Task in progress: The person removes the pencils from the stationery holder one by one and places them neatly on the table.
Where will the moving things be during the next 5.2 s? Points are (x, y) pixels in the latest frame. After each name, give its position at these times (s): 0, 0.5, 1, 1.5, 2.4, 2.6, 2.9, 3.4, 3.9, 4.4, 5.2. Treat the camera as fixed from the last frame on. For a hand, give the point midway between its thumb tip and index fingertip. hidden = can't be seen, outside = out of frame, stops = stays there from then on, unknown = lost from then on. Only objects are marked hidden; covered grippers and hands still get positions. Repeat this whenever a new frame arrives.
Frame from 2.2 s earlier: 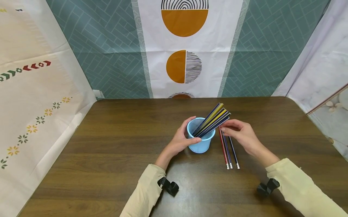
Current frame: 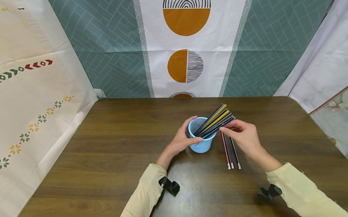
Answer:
blue striped pencil: (216, 128) (218, 127) (222, 123) (230, 117) (235, 118) (236, 120) (238, 122) (240, 126) (241, 131) (242, 134) (242, 141)
right hand: (221, 128) (224, 127) (230, 121) (236, 112) (238, 108) (238, 108) (239, 109) (238, 113) (238, 115) (239, 119) (237, 126)

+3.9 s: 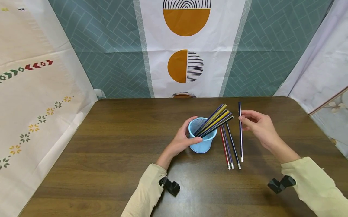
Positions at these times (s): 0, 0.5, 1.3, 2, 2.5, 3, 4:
blue striped pencil: (241, 131) (242, 134) (242, 141) (241, 144) (240, 144) (240, 144) (241, 147)
right hand: (238, 116) (239, 119) (237, 126) (235, 130) (235, 130) (235, 131) (232, 125)

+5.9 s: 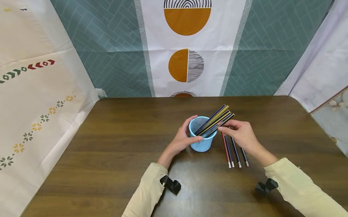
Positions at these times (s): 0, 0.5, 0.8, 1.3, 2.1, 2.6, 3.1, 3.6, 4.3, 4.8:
black striped pencil: (218, 126) (220, 125) (220, 124) (221, 121) (231, 112) (238, 112) (238, 118) (241, 121) (245, 129) (245, 136)
right hand: (218, 127) (217, 126) (218, 126) (220, 122) (231, 110) (237, 107) (237, 109) (240, 109) (241, 117) (241, 122)

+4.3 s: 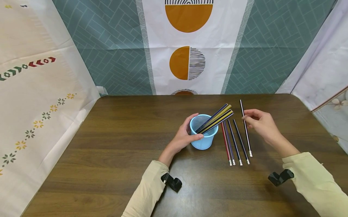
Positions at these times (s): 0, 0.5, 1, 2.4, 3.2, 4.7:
black striped pencil: (246, 128) (246, 134) (248, 139) (248, 146) stops
right hand: (242, 115) (242, 121) (244, 127) (242, 130) (243, 126) (224, 124)

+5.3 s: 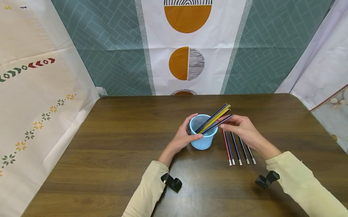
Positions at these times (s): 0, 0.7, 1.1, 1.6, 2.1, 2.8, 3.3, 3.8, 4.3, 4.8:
blue striped pencil: (217, 125) (217, 125) (219, 125) (220, 125) (221, 123) (224, 116) (235, 109) (241, 111) (239, 116) (245, 120)
right hand: (219, 124) (217, 125) (219, 125) (222, 124) (224, 122) (228, 113) (238, 105) (243, 104) (240, 107) (243, 106)

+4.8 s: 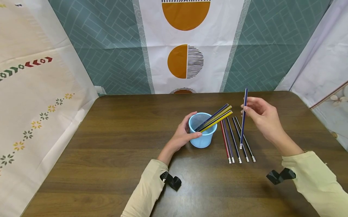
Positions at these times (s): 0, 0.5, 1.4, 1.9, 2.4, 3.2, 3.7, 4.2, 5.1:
blue striped pencil: (244, 118) (246, 119) (248, 125) (252, 130) (253, 136) (251, 138) stops
right hand: (242, 105) (242, 106) (243, 109) (246, 115) (245, 122) (244, 125) (244, 125) (244, 126) (238, 123)

